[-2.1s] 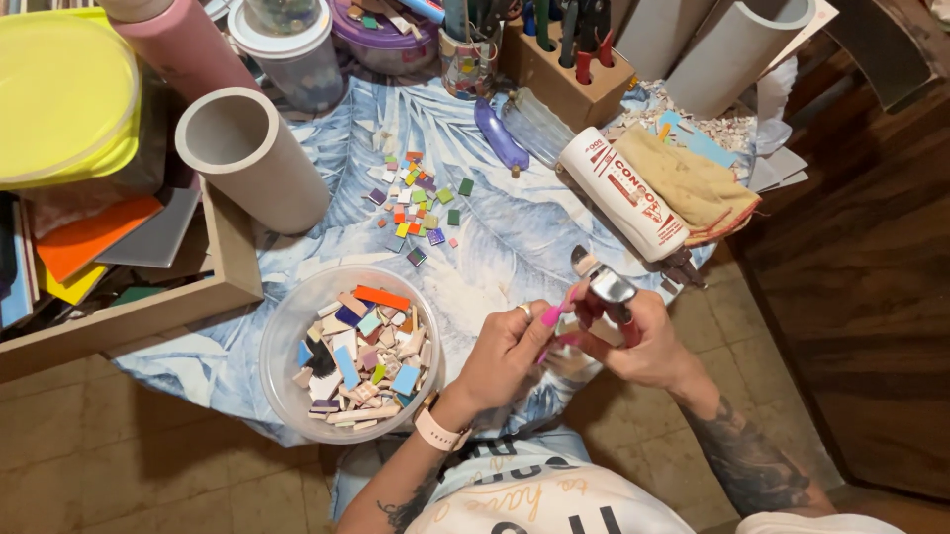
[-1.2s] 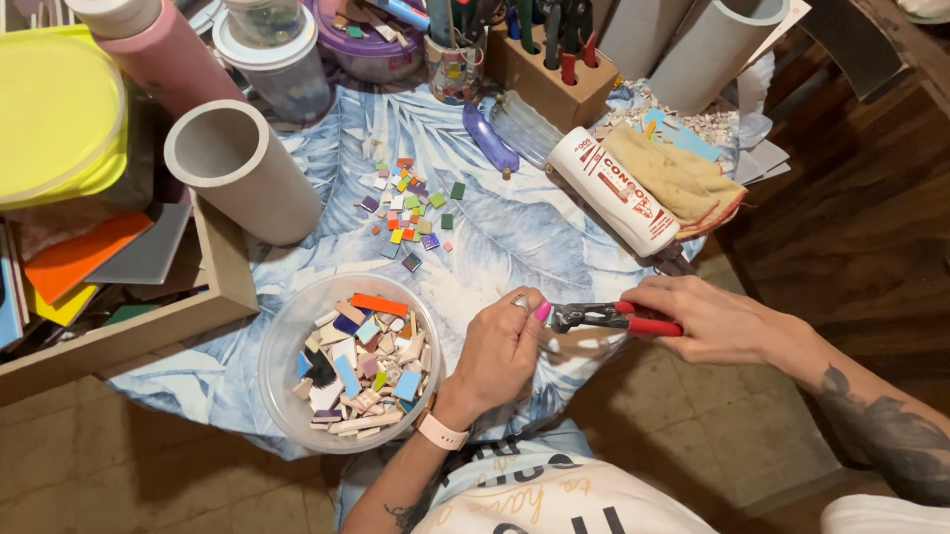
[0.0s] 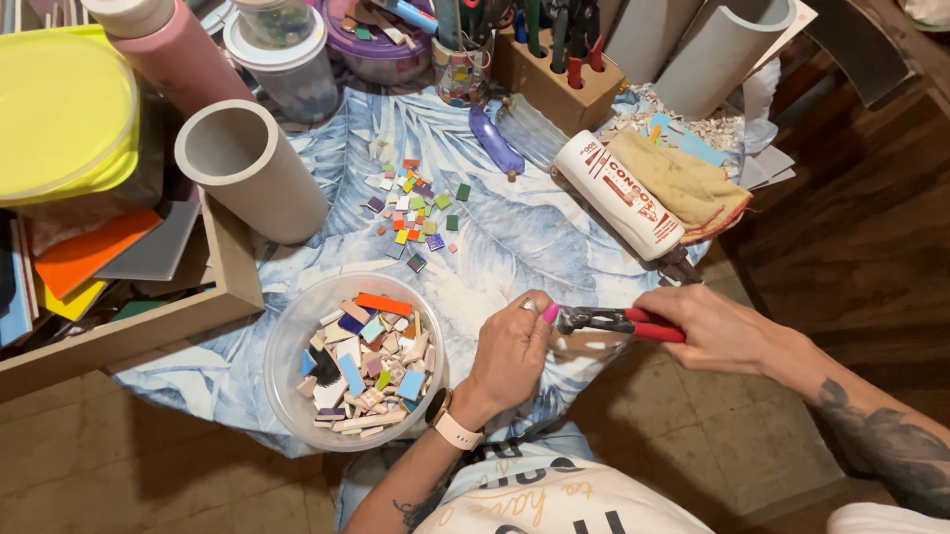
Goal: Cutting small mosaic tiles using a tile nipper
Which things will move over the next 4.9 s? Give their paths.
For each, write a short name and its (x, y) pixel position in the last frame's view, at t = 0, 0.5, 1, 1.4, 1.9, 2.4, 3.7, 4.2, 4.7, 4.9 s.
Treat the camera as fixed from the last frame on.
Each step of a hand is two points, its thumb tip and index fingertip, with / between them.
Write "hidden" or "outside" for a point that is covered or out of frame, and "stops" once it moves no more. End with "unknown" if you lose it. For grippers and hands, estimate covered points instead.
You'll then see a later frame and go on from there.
right hand: (672, 339)/(649, 331) (649, 335)/(630, 318) (645, 338)/(624, 316) (651, 346)/(618, 314) (648, 349)/(616, 317) (650, 350)/(620, 323) (647, 351)/(613, 318) stops

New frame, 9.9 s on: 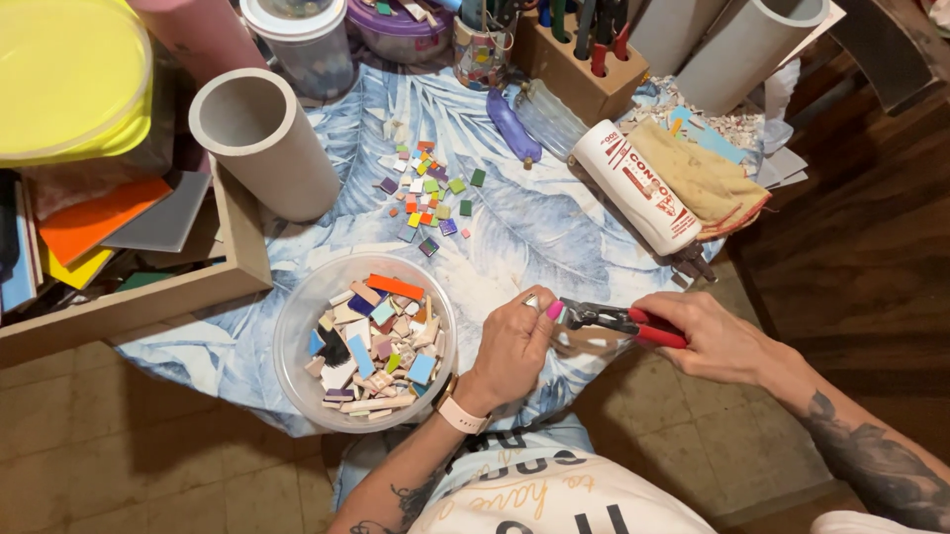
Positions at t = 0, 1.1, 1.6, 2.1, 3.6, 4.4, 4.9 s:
red-handled tile nipper: (625, 320) (633, 286) (629, 288) (625, 287) (609, 291) (598, 291) (590, 289)
left hand: (556, 303)/(552, 327) (557, 305)/(572, 324) (534, 321)/(559, 331) (536, 324)/(560, 320) (548, 308)/(554, 294) (542, 308)/(546, 300) (535, 299)/(539, 297)
right hand: (660, 348)/(632, 319) (562, 316)/(589, 291) (564, 312)/(584, 290) (567, 315)/(586, 290) (559, 320)/(583, 291) (561, 318)/(581, 286) (557, 314)/(573, 285)

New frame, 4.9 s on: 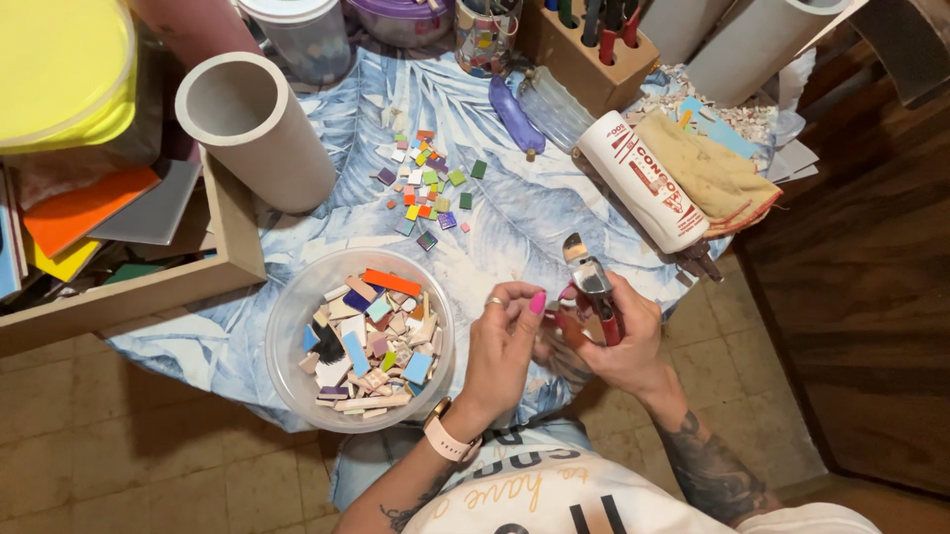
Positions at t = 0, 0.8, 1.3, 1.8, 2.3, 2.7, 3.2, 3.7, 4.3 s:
red-handled tile nipper: (595, 289) (586, 283) (591, 286) (548, 312) (562, 293) (558, 301) (613, 301) (603, 312) (603, 311)
left hand: (538, 299)/(542, 296) (537, 303)/(559, 316) (535, 307)/(556, 320) (540, 317)/(559, 339) (541, 304)/(558, 349) (551, 312)/(547, 349) (528, 299)/(537, 335) (530, 297)/(528, 338) (533, 298)/(528, 339)
right hand: (561, 314)/(578, 285) (542, 317)/(551, 291) (545, 318)/(560, 289) (540, 323)/(544, 286) (554, 317)/(568, 278) (553, 319)/(566, 282) (636, 316)/(619, 287) (639, 341)/(609, 303) (638, 342)/(608, 301)

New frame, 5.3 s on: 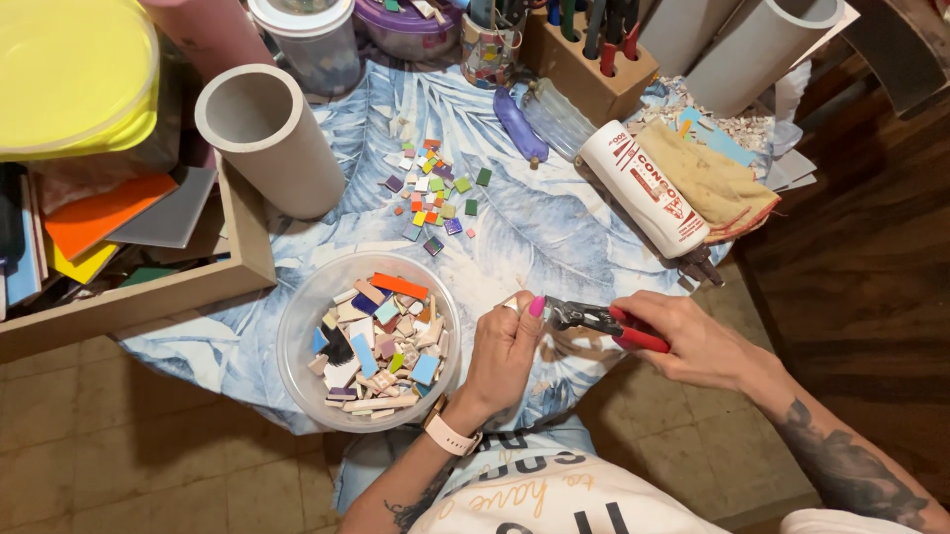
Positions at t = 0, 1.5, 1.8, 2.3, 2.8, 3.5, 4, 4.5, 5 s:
red-handled tile nipper: (606, 322) (606, 325) (607, 325) (605, 325) (609, 327) (609, 329) (624, 295) (628, 283) (622, 281)
left hand: (535, 301)/(531, 344) (537, 305)/(532, 345) (540, 304)/(535, 345) (538, 305)/(534, 343) (538, 306)/(535, 347) (542, 306)/(537, 350) (532, 298)/(548, 326) (537, 295)/(546, 298) (515, 303)/(537, 286)
right hand: (634, 349)/(608, 313) (635, 355)/(609, 320) (635, 352)/(607, 317) (630, 353)/(605, 314) (635, 356)/(612, 323) (639, 357)/(616, 331) (613, 331)/(607, 329) (594, 306)/(583, 299) (588, 306)/(582, 297)

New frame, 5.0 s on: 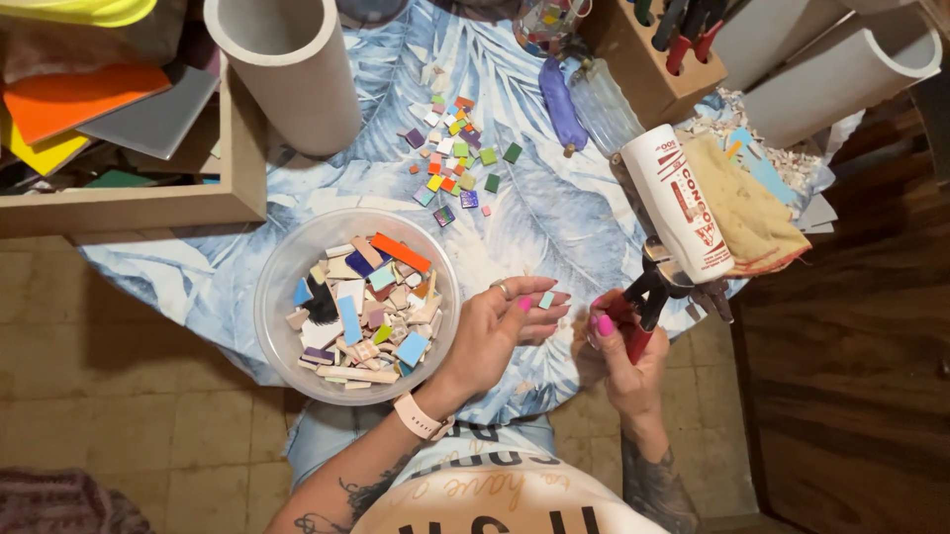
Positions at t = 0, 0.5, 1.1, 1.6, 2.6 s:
red-handled tile nipper: (646, 301) (633, 297) (623, 295) (665, 302) (669, 289)
left hand: (527, 299)/(553, 285) (535, 314)/(555, 281) (543, 330)/(554, 297) (518, 231)/(521, 223) (336, 421)/(354, 394)
right hand: (603, 319)/(598, 307) (591, 320)/(591, 306) (581, 323)/(586, 307) (609, 326)/(607, 306) (616, 303)/(612, 294)

